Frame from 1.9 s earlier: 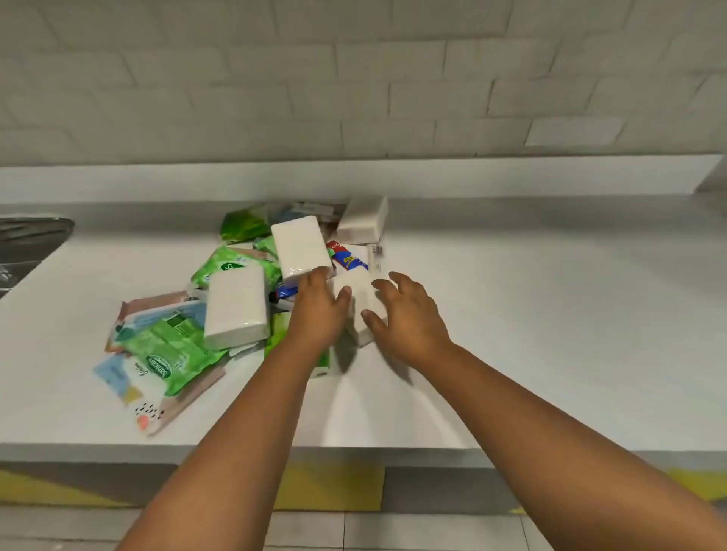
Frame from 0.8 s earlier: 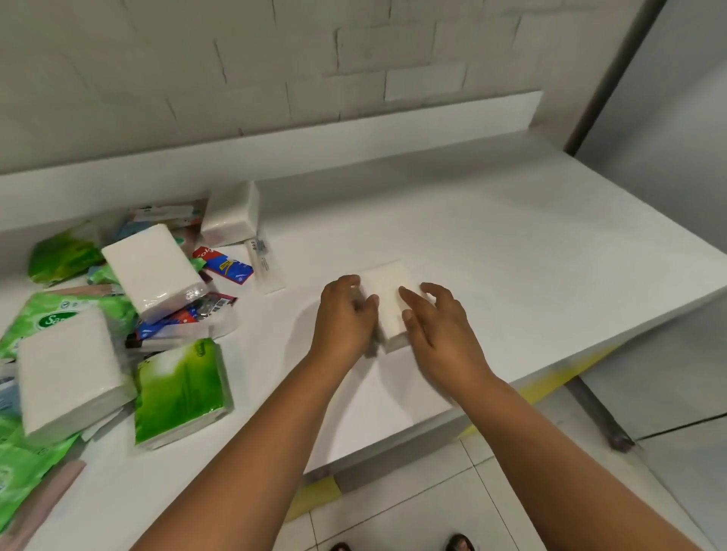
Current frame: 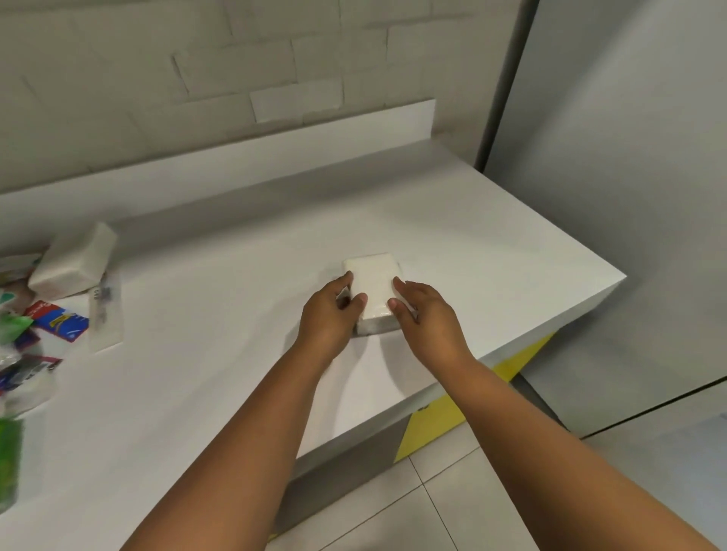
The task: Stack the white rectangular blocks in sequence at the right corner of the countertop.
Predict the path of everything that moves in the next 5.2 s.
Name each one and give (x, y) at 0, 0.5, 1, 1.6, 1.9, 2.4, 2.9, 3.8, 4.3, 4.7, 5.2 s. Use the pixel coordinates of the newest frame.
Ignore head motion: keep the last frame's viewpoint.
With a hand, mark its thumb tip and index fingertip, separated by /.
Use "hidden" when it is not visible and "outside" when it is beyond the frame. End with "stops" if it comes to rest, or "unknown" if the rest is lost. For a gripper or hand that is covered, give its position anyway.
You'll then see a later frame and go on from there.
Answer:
white rectangular tissue pack: (374, 291) (416, 248) (438, 210) (430, 175) (421, 164) (412, 157) (411, 152) stops
left hand: (365, 295)/(350, 272) (407, 244)/(396, 227) (434, 203)/(421, 191) (434, 168)/(418, 161) (426, 154)/(411, 151) (416, 146)/(401, 143) (412, 143)/(397, 140) (411, 140)/(396, 138) (404, 157)/(388, 161) (346, 191)/(338, 193) (158, 277)/(152, 275)
right hand: (394, 299)/(396, 279) (436, 249)/(437, 235) (459, 206)/(458, 196) (457, 167)/(450, 160) (446, 153)/(438, 150) (437, 143)/(428, 143) (435, 138)/(436, 130) (433, 142)/(432, 141) (444, 146)/(444, 147) (368, 199)/(366, 192) (207, 272)/(205, 261)

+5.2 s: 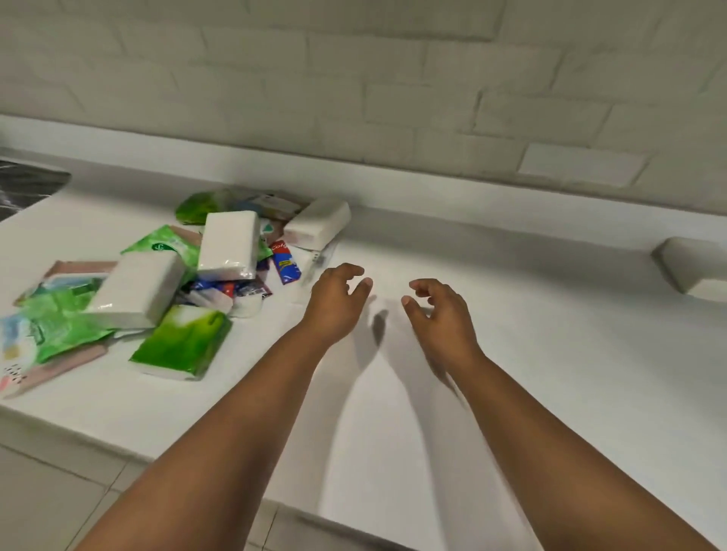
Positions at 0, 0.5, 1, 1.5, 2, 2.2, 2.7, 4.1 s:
white rectangular tissue pack: (317, 223) (317, 223) (328, 227) (371, 233) (423, 254) (448, 265) (554, 304) (723, 255)
left hand: (369, 278)/(364, 272) (311, 221)/(303, 220) (303, 218)/(297, 224) (352, 224)/(343, 222) (396, 238)/(392, 237) (422, 250)/(418, 249) (542, 291)/(528, 282) outside
right hand: (407, 296)/(410, 284) (344, 244)/(350, 245) (325, 213)/(327, 240) (364, 223)/(377, 232) (420, 247)/(418, 251) (448, 259)/(445, 265) (574, 303)/(574, 318) outside

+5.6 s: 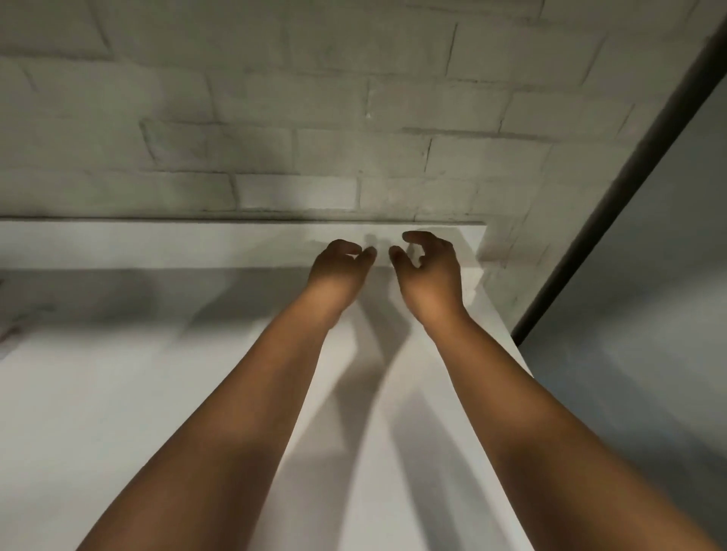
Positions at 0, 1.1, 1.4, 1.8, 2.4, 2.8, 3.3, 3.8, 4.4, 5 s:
white rectangular tissue pack: outside outside outside outside outside (175, 352) (396, 314) (462, 243) (455, 230) (453, 233)
left hand: (372, 241)/(363, 244) outside outside outside outside (164, 356)/(159, 322) (378, 320)/(370, 295) (444, 251)/(435, 240) (444, 234)/(441, 229) (442, 231)/(436, 228)
right hand: (393, 245)/(402, 234) outside outside outside outside/(8, 341) (208, 363)/(225, 353) (420, 327)/(426, 324) (488, 248)/(494, 265) (482, 228)/(482, 247) (483, 230)/(480, 249)

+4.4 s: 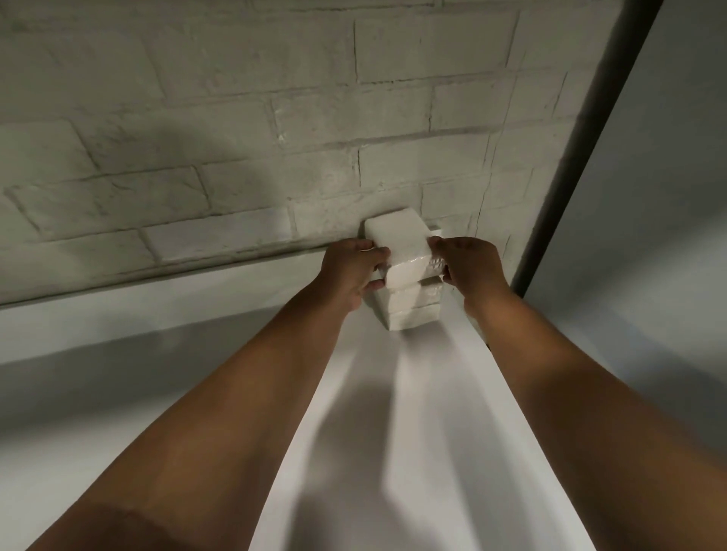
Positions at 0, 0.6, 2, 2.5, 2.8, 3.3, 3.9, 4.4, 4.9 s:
white rectangular tissue pack: (402, 245) (402, 248) (405, 262) stops
white rectangular tissue pack: outside outside outside outside outside outside outside outside (261, 337)
left hand: (391, 252)/(386, 248) (389, 249)/(383, 245) outside outside outside outside outside outside (227, 328)/(225, 333)
right hand: (431, 237)/(437, 257) (433, 240)/(434, 259) (21, 350)/(54, 326) outside outside outside outside outside (285, 320)/(302, 324)

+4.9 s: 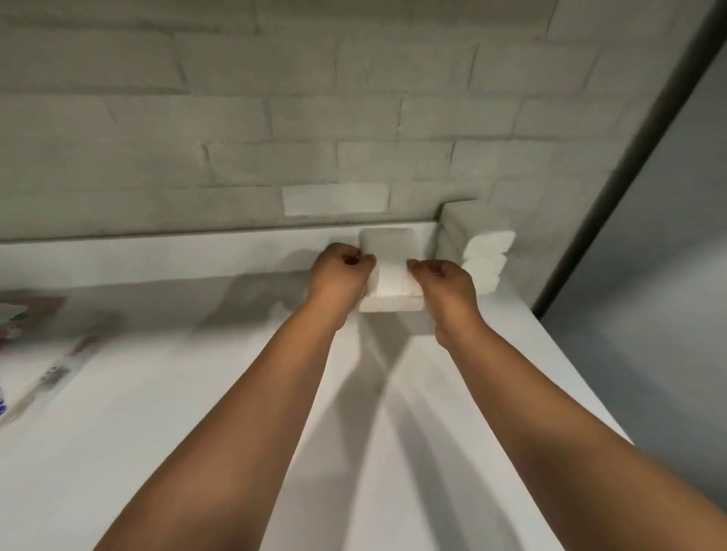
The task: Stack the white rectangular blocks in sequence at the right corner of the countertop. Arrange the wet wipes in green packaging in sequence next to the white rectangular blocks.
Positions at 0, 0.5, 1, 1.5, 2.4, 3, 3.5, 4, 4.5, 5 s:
white rectangular tissue pack: (391, 268) (494, 202) (484, 203) stops
left hand: (371, 257)/(367, 261) (476, 207)/(482, 207) (475, 199)/(475, 201) (480, 200)/(481, 199) (456, 190)/(443, 197) (315, 230)/(311, 226) outside outside outside outside
right hand: (411, 257)/(415, 266) (519, 192)/(515, 212) (507, 190)/(509, 208) (509, 192)/(508, 211) (518, 180)/(521, 175) (346, 248)/(348, 235) (43, 433)/(51, 408) outside outside (42, 548)/(54, 533)

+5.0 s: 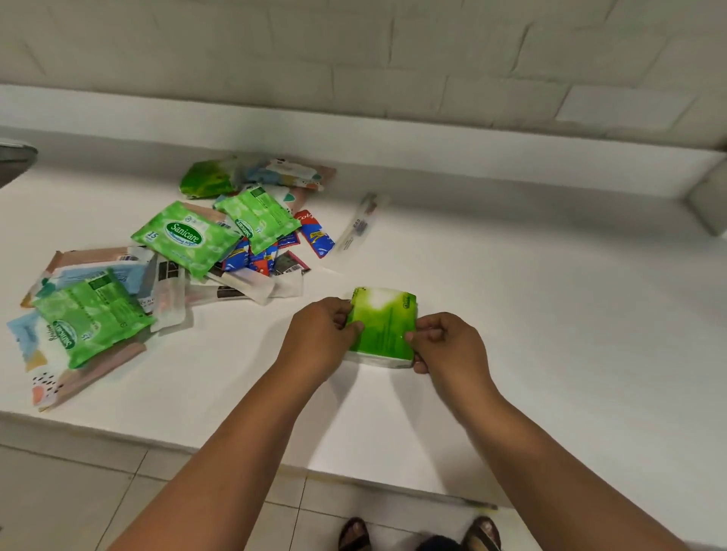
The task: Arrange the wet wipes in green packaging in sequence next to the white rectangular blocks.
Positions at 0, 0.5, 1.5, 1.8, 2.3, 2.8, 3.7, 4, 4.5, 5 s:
green and white wipes pack: (382, 325) (498, 312) (699, 252) (706, 226) (704, 199) (713, 196) (705, 203) (705, 203) hidden hidden
left hand: (361, 322)/(352, 307) (463, 310)/(457, 293) (650, 272)/(678, 246) (674, 258)/(692, 240) (680, 229)/(661, 209) (691, 221)/(679, 211) (597, 267)/(591, 259) (511, 249)/(501, 242) (309, 219)/(305, 215) (192, 157)/(189, 157)
right hand: (409, 337)/(415, 330) (513, 327)/(514, 323) (675, 285)/(686, 268) (693, 259)/(698, 248) (700, 234)/(684, 236) (691, 231)/(677, 231) (618, 263)/(612, 251) (528, 265)/(522, 250) (357, 251)/(350, 237) (241, 187)/(244, 180)

